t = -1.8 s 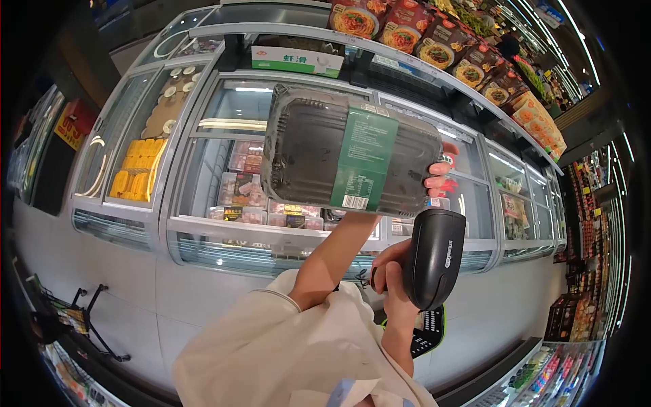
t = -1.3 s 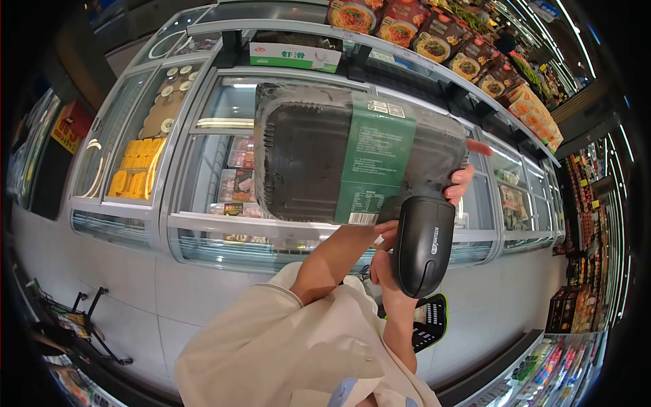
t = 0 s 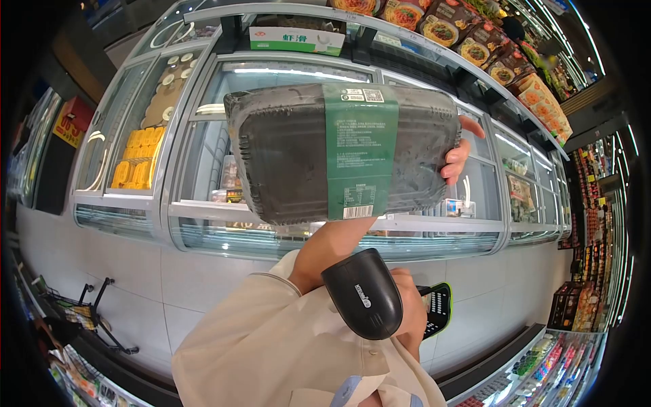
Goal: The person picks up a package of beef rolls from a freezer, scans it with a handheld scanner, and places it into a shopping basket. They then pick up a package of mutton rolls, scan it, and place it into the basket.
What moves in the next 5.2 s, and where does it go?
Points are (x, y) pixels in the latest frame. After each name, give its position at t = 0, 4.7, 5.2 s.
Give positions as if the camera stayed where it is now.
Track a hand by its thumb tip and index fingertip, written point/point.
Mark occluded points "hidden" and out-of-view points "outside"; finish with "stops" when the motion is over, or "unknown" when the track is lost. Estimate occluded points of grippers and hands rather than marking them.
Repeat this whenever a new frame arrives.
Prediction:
black handheld barcode scanner: (363, 293) (370, 275) (370, 273)
left hand: (415, 113)/(485, 136) (394, 102)/(468, 116) (394, 101)/(465, 116)
right hand: (355, 317)/(353, 299) (365, 307)/(376, 283) (365, 304)/(377, 283)

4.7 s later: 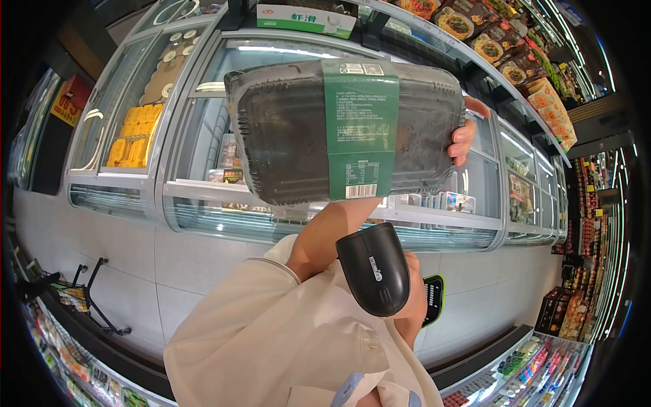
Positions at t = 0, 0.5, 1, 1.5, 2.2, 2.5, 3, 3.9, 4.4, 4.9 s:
black tray of beef rolls with green and blue label: (348, 130) (345, 130) (347, 131) (421, 165) (445, 286) (417, 302) (400, 297) (394, 301) stops
black handheld barcode scanner: (373, 269) (373, 267) (375, 271) (490, 282) (466, 339) (426, 336) (402, 321) (422, 309) (448, 264) (417, 185)
left hand: (413, 89)/(489, 113) (414, 88)/(486, 112) (427, 94)/(492, 116) (470, 158)/(486, 175) (470, 259)/(454, 256) (443, 293)/(434, 288) (418, 300)/(417, 293) (411, 305)/(411, 305) (429, 264)/(432, 266) (332, 195)/(331, 191)
right hand: (365, 302)/(379, 277) (366, 299)/(380, 278) (370, 296)/(385, 281) (467, 276)/(472, 273) (465, 334)/(459, 335) (428, 331)/(421, 332) (403, 317)/(397, 319) (417, 311)/(420, 312) (440, 272)/(446, 269) (417, 198)/(429, 186)

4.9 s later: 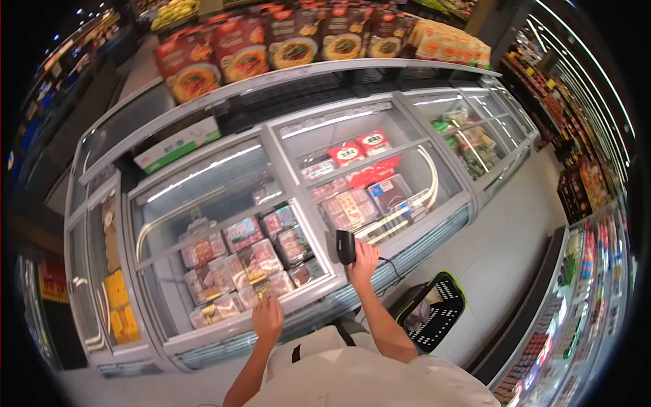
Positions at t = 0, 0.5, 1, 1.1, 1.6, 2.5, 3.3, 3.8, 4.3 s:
black handheld barcode scanner: (346, 246) (333, 241) (318, 259) stops
left hand: (278, 303)/(275, 299) (268, 291)/(268, 300) (267, 294)/(267, 298) (268, 295)/(267, 298) (269, 296)/(270, 297) (275, 296)/(274, 291) stops
right hand: (353, 257)/(356, 240) (343, 254)/(341, 238) (334, 264)/(322, 252) stops

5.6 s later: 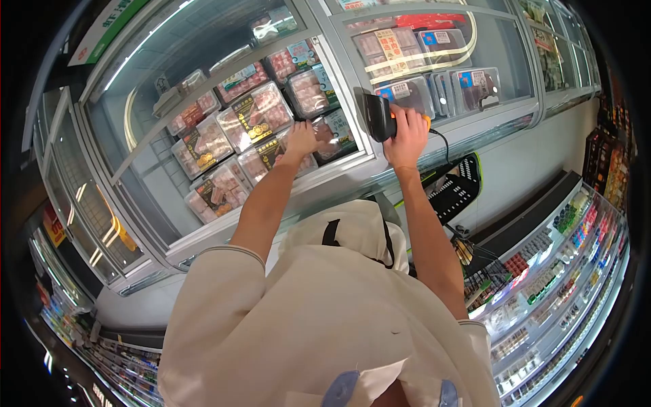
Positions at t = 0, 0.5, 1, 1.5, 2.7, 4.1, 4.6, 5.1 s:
black handheld barcode scanner: (379, 117) (379, 117) (378, 116) (379, 118) (513, 294) (528, 279) (513, 308) (510, 319)
black tray of mutton rolls with green and white label: (334, 135) (334, 138) (330, 142) (273, 185) (379, 404) (384, 364) (355, 406) outside
left hand: (322, 143)/(307, 121) (326, 140)/(313, 123) (333, 147)/(327, 126) (260, 171)/(238, 154) (253, 384)/(209, 314) (298, 353)/(263, 316) (244, 351)/(217, 301) (227, 342)/(188, 305)
right hand: (391, 129)/(391, 107) (390, 130)/(392, 108) (390, 133)/(393, 110) (391, 134)/(393, 116) (457, 325)/(503, 254) (486, 290)/(510, 250) (471, 335)/(489, 268) (452, 335)/(487, 286)

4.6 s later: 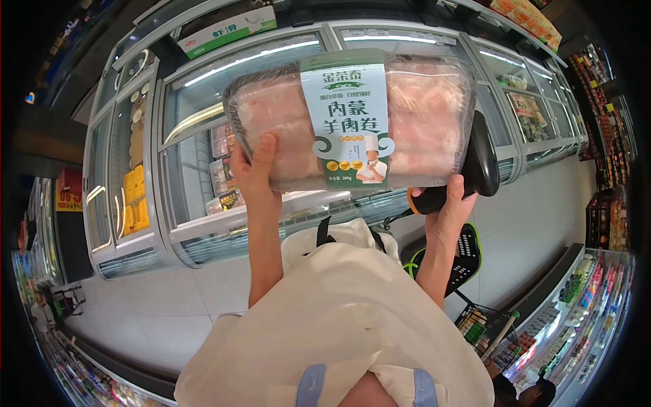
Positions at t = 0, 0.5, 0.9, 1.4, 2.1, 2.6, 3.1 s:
black handheld barcode scanner: (482, 158) (479, 151) (485, 156) (472, 181) (345, 235) (368, 231) (487, 233)
black tray of mutton rolls with green and white label: (349, 122) (338, 117) (349, 120) (334, 142) (249, 145) (261, 165) (433, 213)
left hand: (265, 137)/(261, 122) (246, 152)/(231, 133) (262, 154)/(240, 132) (258, 117)/(292, 112) (302, 60)/(338, 85) (330, 81)/(362, 109) (401, 148)/(394, 156)
right hand: (455, 174)/(453, 152) (431, 158)/(448, 142) (437, 159)/(453, 145) (400, 221)/(424, 158) (345, 280)/(338, 267) (359, 276)/(356, 263) (470, 250)/(470, 236)

